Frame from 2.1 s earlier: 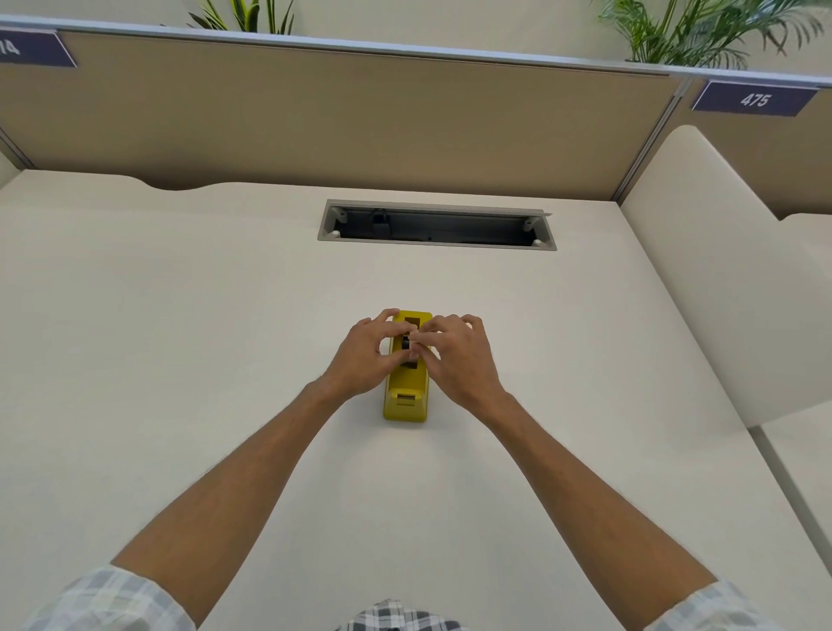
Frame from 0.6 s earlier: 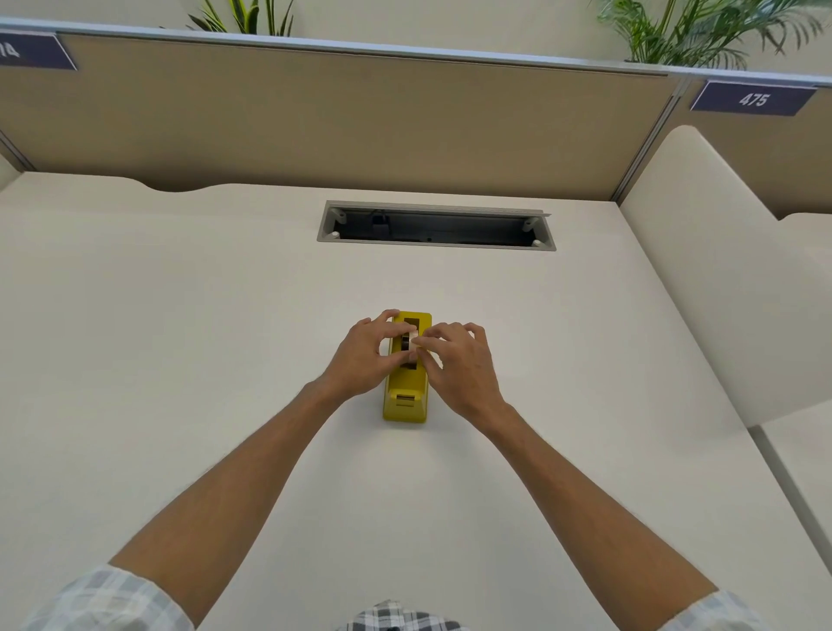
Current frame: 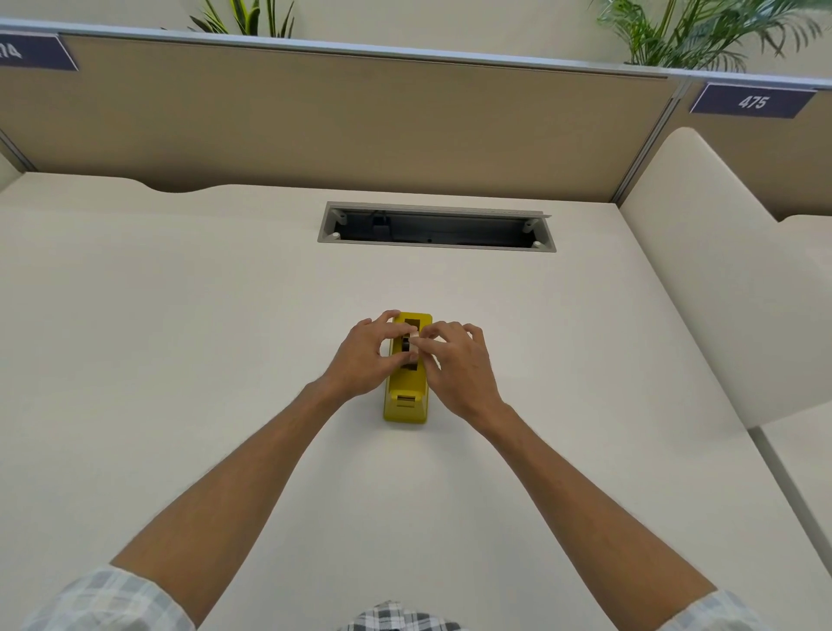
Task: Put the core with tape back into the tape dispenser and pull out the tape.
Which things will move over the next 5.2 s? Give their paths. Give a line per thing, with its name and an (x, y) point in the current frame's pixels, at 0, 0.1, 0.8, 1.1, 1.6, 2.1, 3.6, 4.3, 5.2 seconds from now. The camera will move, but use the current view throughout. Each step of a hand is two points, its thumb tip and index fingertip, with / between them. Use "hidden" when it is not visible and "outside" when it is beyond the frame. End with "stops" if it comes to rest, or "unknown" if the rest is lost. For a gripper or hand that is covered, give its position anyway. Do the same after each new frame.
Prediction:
tape roll on black core: (411, 343) (411, 344) (413, 342) (412, 336) (414, 336) (412, 336) (429, 345) (418, 335) (410, 335)
left hand: (415, 352)/(415, 329) (415, 353)/(416, 329) (399, 358)/(399, 312) (397, 358)/(398, 312) (413, 351)/(407, 321) (409, 353)/(404, 327) (425, 351)/(427, 325) (421, 352)/(413, 317) (408, 356)/(412, 324)
right hand: (427, 351)/(414, 344) (427, 354)/(415, 346) (409, 349)/(414, 327) (409, 345)/(415, 319) (412, 346)/(416, 322) (407, 350)/(411, 320) (433, 345)/(435, 335) (412, 339)/(425, 340) (405, 335)/(416, 347)

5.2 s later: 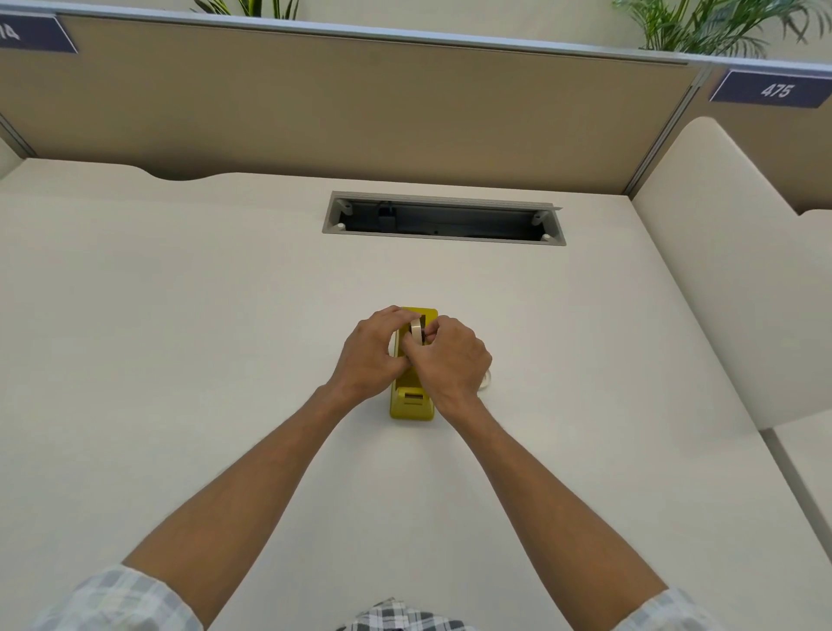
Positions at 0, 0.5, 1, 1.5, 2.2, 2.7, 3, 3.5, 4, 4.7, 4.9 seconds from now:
left hand: (414, 352)/(419, 319) (411, 357)/(419, 324) (421, 358)/(423, 326) (421, 348)/(421, 321) (421, 354)/(422, 314) (421, 352)/(424, 314) (421, 353)/(424, 315) (418, 355)/(425, 316) (419, 354)/(421, 315) (414, 360)/(420, 320) (395, 361)/(412, 318)
right hand: (411, 330)/(423, 342) (410, 335)/(430, 336) (417, 345)/(422, 335) (432, 372)/(422, 346) (426, 337)/(423, 334) (429, 330)/(424, 332) (425, 333)/(422, 332) (425, 323)/(427, 326) (423, 334)/(417, 332) (425, 332)/(423, 336) (423, 342)/(419, 345)

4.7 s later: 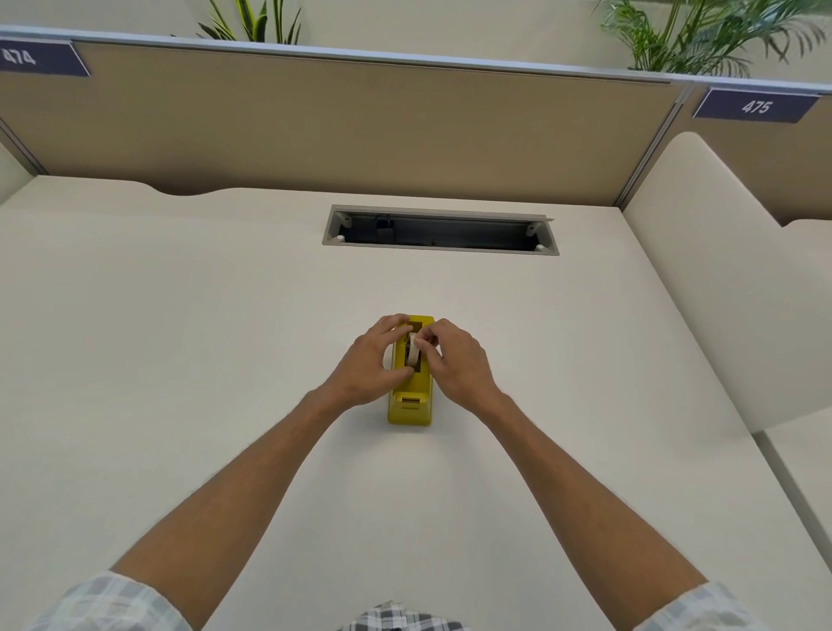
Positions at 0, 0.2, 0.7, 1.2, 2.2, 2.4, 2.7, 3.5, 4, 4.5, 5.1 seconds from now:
left hand: (411, 366)/(417, 327) (393, 367)/(409, 325) (395, 368)/(407, 326) (397, 364)/(408, 324) (399, 363)/(407, 322) (400, 364)/(398, 317) (403, 367)/(394, 353) (411, 402)/(410, 384) stops
right hand: (422, 338)/(420, 343) (419, 348)/(416, 351) (419, 363)/(419, 364) (422, 379)/(422, 378) (422, 410)/(423, 404) (422, 411)/(423, 405) (421, 411)/(423, 404) (428, 410)/(431, 393) (421, 400)/(424, 383) stops

